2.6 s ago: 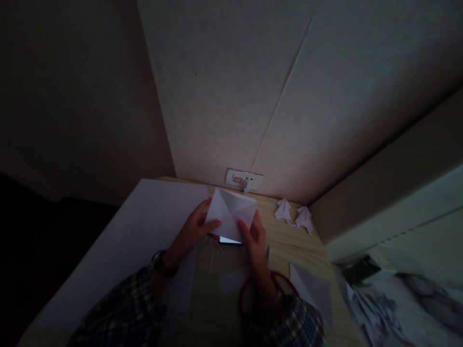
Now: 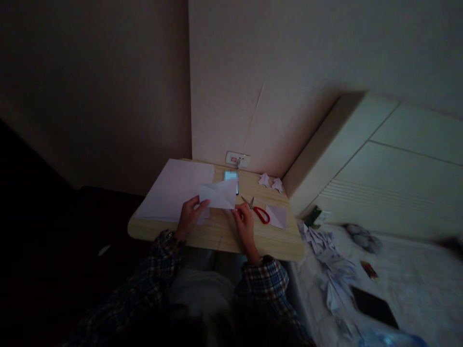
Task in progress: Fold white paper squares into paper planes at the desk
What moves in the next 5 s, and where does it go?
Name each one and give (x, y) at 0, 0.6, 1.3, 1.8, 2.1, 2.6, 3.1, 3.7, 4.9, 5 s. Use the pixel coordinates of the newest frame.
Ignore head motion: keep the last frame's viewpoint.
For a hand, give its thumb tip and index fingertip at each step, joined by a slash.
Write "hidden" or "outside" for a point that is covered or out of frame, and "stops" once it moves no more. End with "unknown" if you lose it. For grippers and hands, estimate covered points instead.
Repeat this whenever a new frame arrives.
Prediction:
creased white paper square: (218, 195) (220, 205) (220, 189) (221, 183) (219, 187) (218, 190) (221, 187) (217, 189) (226, 191) (226, 191)
left hand: (210, 199)/(210, 199) (215, 210)/(215, 205) (222, 177)/(220, 172) (222, 173)/(219, 175) (222, 176)/(221, 176) (222, 180)/(220, 180) (222, 181)/(223, 178) (219, 179)/(220, 182) (226, 182)/(230, 183) (226, 181)/(230, 183)
right hand: (232, 209)/(231, 211) (239, 211)/(236, 215) (236, 183)/(232, 185) (231, 182)/(228, 175) (231, 186)/(225, 183) (228, 192)/(221, 188) (230, 190)/(223, 185) (224, 194)/(216, 190) (231, 183)/(232, 185) (232, 183)/(233, 185)

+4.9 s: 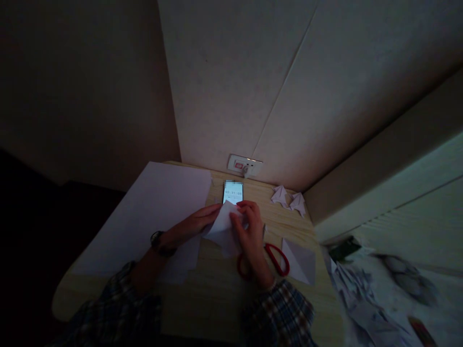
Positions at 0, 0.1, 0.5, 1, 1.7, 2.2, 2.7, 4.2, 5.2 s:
creased white paper square: (224, 227) (225, 227) (227, 224) (228, 222) (230, 213) (229, 210) (225, 211) (219, 207) (219, 208)
left hand: (224, 213)/(232, 211) (225, 212)/(232, 212) (225, 213)/(225, 215) (225, 217)/(224, 212) (218, 208)/(219, 201) (209, 197)/(219, 203) (212, 205)/(215, 202) (206, 195)/(207, 196) (210, 198)/(211, 191)
right hand: (234, 213)/(235, 215) (234, 213)/(235, 217) (233, 212)/(237, 211) (243, 208)/(241, 212) (250, 207)/(251, 206) (256, 211)/(255, 209) (251, 212)/(247, 214) (244, 209)/(246, 210) (248, 211)/(245, 213)

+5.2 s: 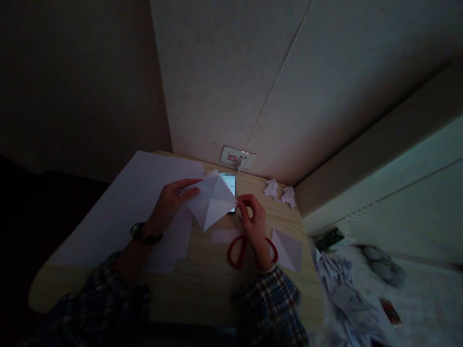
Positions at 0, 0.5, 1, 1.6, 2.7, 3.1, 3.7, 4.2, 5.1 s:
creased white paper square: (211, 199) (210, 200) (211, 197) (218, 212) (221, 221) (221, 224) (223, 218) (216, 219) (215, 213)
left hand: (201, 188)/(202, 182) (201, 187)/(200, 182) (201, 187)/(200, 186) (212, 202)/(213, 196) (215, 205)/(206, 206) (215, 206)/(207, 202) (214, 208)/(213, 190) (212, 200)/(211, 200) (216, 205)/(208, 195)
right hand: (240, 202)/(237, 203) (235, 201)/(236, 204) (238, 201)/(239, 202) (231, 203)/(230, 208) (231, 203)/(235, 214) (233, 202)/(238, 216) (239, 201)/(242, 215) (233, 203)/(237, 217) (225, 206)/(223, 209)

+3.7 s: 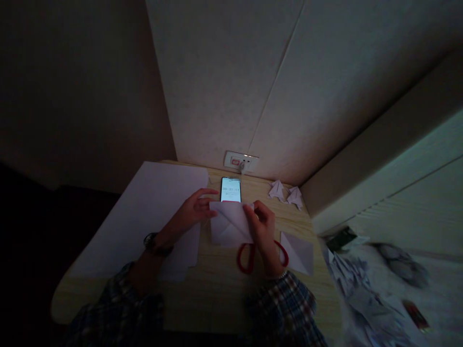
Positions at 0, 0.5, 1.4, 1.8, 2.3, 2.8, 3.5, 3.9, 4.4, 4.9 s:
creased white paper square: (230, 223) (223, 224) (223, 218) (223, 219) (221, 217) (221, 217) (213, 220) (223, 208) (218, 206) (221, 201)
left hand: (221, 214)/(219, 196) (218, 206)/(218, 205) (223, 211)/(215, 201) (225, 214)/(217, 194) (218, 202)/(212, 190) (222, 210)/(216, 199) (214, 199)/(208, 204) (216, 203)/(213, 198) (213, 198)/(211, 186) (220, 211)/(222, 192)
right hand: (245, 205)/(249, 219) (240, 207)/(245, 221) (232, 211)/(230, 214) (233, 209)/(231, 216) (236, 208)/(232, 213) (236, 208)/(233, 214) (232, 212)/(233, 223) (242, 204)/(241, 215) (231, 210)/(232, 214) (234, 209)/(232, 211)

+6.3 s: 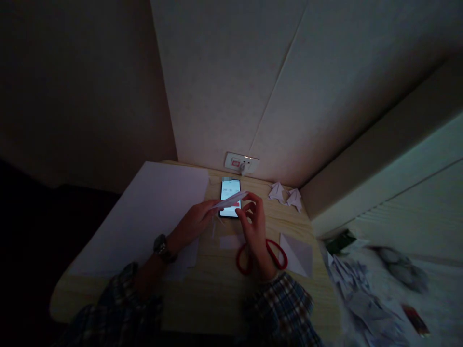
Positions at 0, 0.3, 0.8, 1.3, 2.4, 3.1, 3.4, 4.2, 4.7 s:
left hand: (219, 207)/(226, 204) (210, 210)/(222, 194) (220, 209)/(218, 200) (223, 210)/(220, 212) (225, 213)/(227, 219) (223, 213)/(220, 210) (220, 212)/(217, 216) (219, 211)/(216, 189) (219, 210)/(218, 190)
right hand: (237, 208)/(245, 194) (240, 203)/(240, 199) (239, 206)/(241, 199) (229, 210)/(230, 209) (236, 205)/(237, 207) (230, 209)/(231, 211) (250, 201)/(252, 213) (245, 203)/(245, 202) (241, 205)/(240, 200)

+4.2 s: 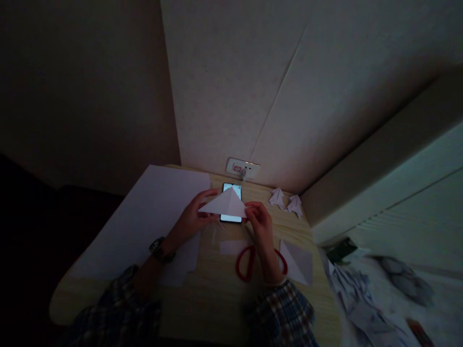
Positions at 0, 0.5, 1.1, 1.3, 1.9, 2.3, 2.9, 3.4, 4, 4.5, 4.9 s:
creased white paper square: (227, 204) (225, 206) (224, 202) (222, 199) (226, 211) (223, 216) (230, 210) (224, 212) (228, 213) (232, 227) (231, 218)
left hand: (221, 216)/(218, 194) (221, 215)/(219, 195) (218, 209)/(213, 194) (214, 203)/(211, 195) (216, 204)/(217, 202) (217, 207)/(220, 202) (212, 202)/(218, 196) (205, 196)/(211, 199) (216, 207)/(214, 209) (221, 219)/(218, 217) (219, 215)/(214, 212)
right hand: (246, 209)/(246, 208) (242, 210)/(241, 206) (243, 210)/(238, 207) (240, 213)/(235, 210) (238, 213)/(242, 215) (236, 214)/(241, 217) (243, 211)/(246, 214) (240, 213)/(242, 216) (245, 211)/(245, 215) (254, 207)/(255, 206) (251, 208)/(250, 201)

